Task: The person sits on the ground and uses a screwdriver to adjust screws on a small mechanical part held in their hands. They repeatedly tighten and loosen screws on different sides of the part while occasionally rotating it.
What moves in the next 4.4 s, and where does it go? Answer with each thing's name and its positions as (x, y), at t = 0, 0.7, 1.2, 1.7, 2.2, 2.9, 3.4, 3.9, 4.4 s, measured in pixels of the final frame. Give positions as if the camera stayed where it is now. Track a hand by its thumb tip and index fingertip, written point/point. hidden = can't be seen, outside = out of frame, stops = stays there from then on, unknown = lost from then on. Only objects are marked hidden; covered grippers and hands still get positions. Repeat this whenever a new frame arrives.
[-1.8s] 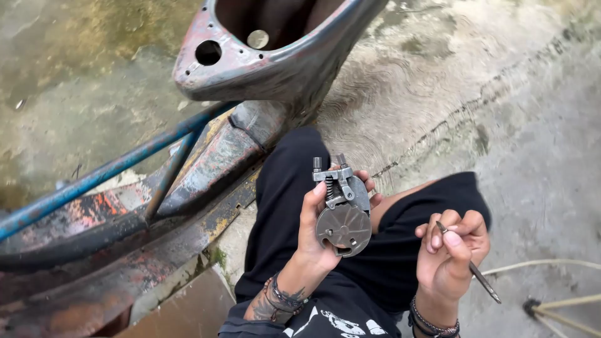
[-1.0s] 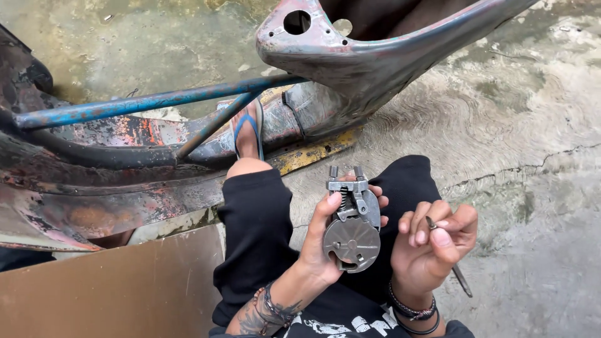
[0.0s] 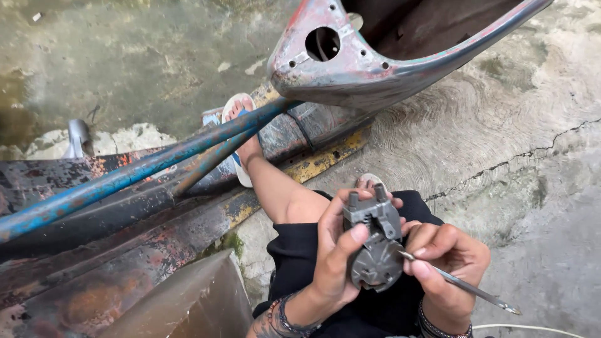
gray metal gear selector with spring and round disc: (375, 242) (390, 223) (395, 221) (396, 219) (394, 217) stops
left hand: (364, 229)/(370, 203) (388, 217)/(381, 196) (372, 222)/(383, 190) (386, 218)/(384, 191) stops
right hand: (414, 261)/(424, 262) (433, 271)/(439, 268) (416, 269)/(425, 263) (410, 260)/(430, 263) (407, 262)/(438, 267) (407, 267)/(431, 268) (405, 266)/(435, 269) (409, 262)/(437, 265) (405, 264)/(433, 268)

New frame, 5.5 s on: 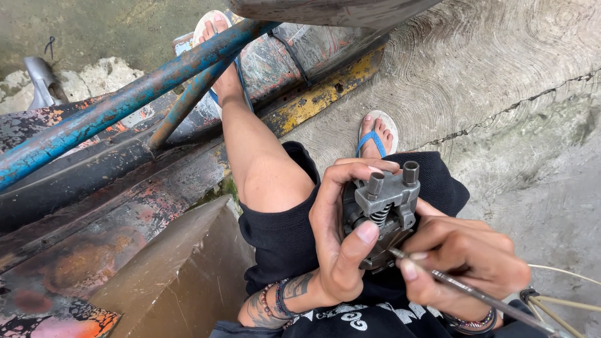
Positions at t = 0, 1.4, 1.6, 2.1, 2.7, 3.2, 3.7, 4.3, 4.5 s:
gray metal gear selector with spring and round disc: (380, 218) (361, 214) (362, 218) (367, 232) (379, 231) (377, 226) stops
thin metal screwdriver shaft: (470, 292) (478, 281) (477, 281) (474, 297) (468, 301) (471, 289) (457, 301) stops
left hand: (368, 227)/(373, 180) (324, 203)/(353, 142) (331, 209)/(352, 154) (351, 235)/(354, 185) (368, 245)/(364, 194) (360, 234)/(361, 184) (376, 246)/(365, 191) (374, 247)/(359, 196) (374, 247)/(359, 196)
right hand: (401, 265)/(440, 276) (444, 242)/(457, 246) (443, 241)/(458, 245) (425, 264)/(445, 262) (425, 270)/(449, 264) (430, 254)/(448, 255) (406, 279)/(430, 279) (405, 280)/(421, 277) (404, 280)/(419, 276)

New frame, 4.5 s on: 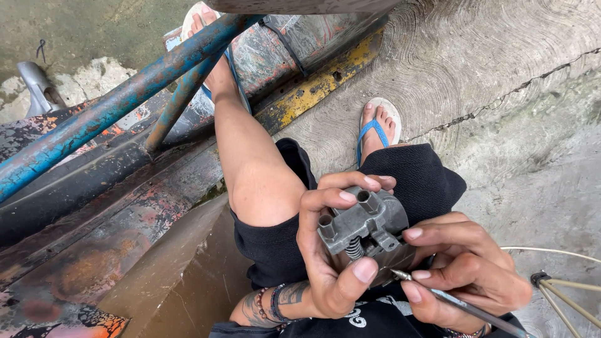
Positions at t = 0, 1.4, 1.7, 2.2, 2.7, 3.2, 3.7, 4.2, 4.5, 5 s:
thin metal screwdriver shaft: (461, 303) (511, 284) (476, 292) (464, 299) (457, 302) (457, 308) outside (465, 302) (462, 302) (456, 295)
left hand: (367, 262)/(351, 205) (366, 255)/(345, 202) (360, 256)/(342, 201) (361, 257)/(343, 203) (363, 263)/(339, 208) (358, 260)/(336, 207) (359, 260)/(344, 203) stops
right hand: (405, 284)/(421, 279) (507, 281)/(492, 249) (427, 265)/(455, 258) (410, 279)/(429, 275) (401, 286)/(420, 277) (404, 295)/(426, 284) (439, 324)/(460, 324) (408, 274)/(428, 276) (406, 277)/(424, 277) (407, 266)/(426, 269)

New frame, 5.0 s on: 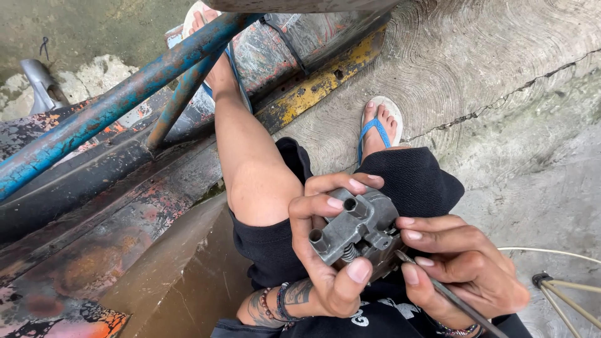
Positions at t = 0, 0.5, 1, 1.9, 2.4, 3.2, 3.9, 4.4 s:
gray metal gear selector with spring and round disc: (361, 237) (355, 238) (353, 237) (352, 239) (354, 240) (353, 243) (337, 245) (278, 269)
thin metal screwdriver shaft: (454, 298) (441, 302) (435, 304) (441, 297) (446, 294) (487, 293) (566, 44) outside
left hand: (361, 263)/(339, 209) (359, 267)/(335, 216) (358, 267)/(330, 215) (360, 268)/(332, 216) (363, 272)/(330, 221) (341, 266)/(325, 206) (317, 242)/(333, 179) (246, 269)/(263, 202)
right hand: (404, 268)/(424, 271) (395, 282)/(417, 286) (390, 284)/(415, 285) (402, 269)/(429, 287) (414, 254)/(435, 277) (447, 237)/(457, 247) (502, 9)/outside outside

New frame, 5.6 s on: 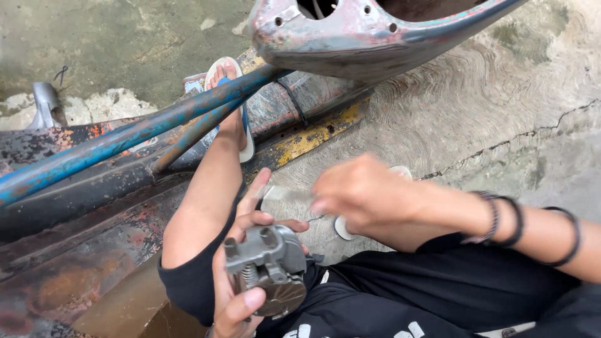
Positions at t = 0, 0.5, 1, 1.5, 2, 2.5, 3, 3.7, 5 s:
gray metal gear selector with spring and round disc: (268, 269) (255, 222) (281, 198) (286, 191) (286, 196) (291, 198) (297, 217) (289, 218) (314, 245)
thin metal screwdriver shaft: (296, 195) (283, 198) (294, 174) (298, 168) (296, 173) (302, 174) (312, 195) (308, 209) (319, 194)
left hand: (257, 290)/(276, 220) (236, 214)/(250, 185) (265, 191)/(279, 169) (271, 187)/(279, 166) (273, 191)/(282, 173) (280, 187)/(292, 172) (285, 207)/(300, 182) (278, 216)/(289, 184) (294, 252)/(298, 179)
right hand: (315, 205)/(325, 207) (348, 152)/(350, 150) (350, 132)/(357, 120) (342, 154)/(339, 136) (337, 168)/(320, 158) (323, 159)/(325, 149) (344, 156)/(355, 157) (363, 114)/(342, 113) (333, 215)/(350, 210)

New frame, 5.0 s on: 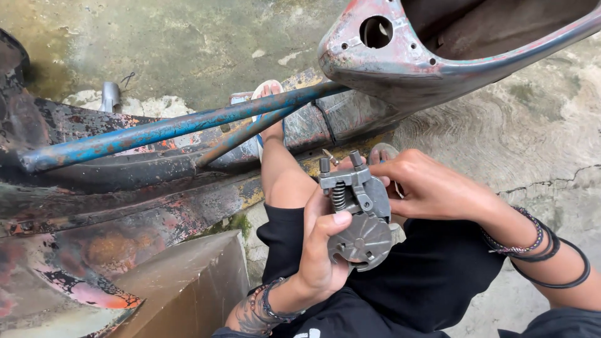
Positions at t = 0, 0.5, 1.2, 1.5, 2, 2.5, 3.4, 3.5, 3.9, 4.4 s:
gray metal gear selector with spring and round disc: (359, 216) (353, 196) (355, 204) (353, 208) (337, 210) (329, 215) (378, 223) (394, 227) (406, 207) (452, 178)
thin metal screwdriver shaft: (364, 178) (484, 205) (470, 206) (506, 227) (458, 321) outside (506, 294) (476, 276) (467, 233) (520, 219)
left hand: (345, 213)/(348, 164) (348, 201)/(330, 159) (351, 203)/(340, 181) (347, 204)/(339, 181) (328, 206)/(329, 180) (322, 210)/(324, 182) (387, 229)/(371, 191) (407, 236)/(379, 193) (435, 260)/(391, 168) (298, 296)/(284, 306)
right hand: (370, 202)/(387, 199) (439, 193)/(457, 193) (442, 195)/(439, 190) (491, 214)/(475, 207) (416, 287)/(438, 283) (417, 337)/(420, 333) (436, 314)/(490, 229) (410, 310)/(454, 206) (417, 253)/(429, 166) (460, 221)/(492, 140)

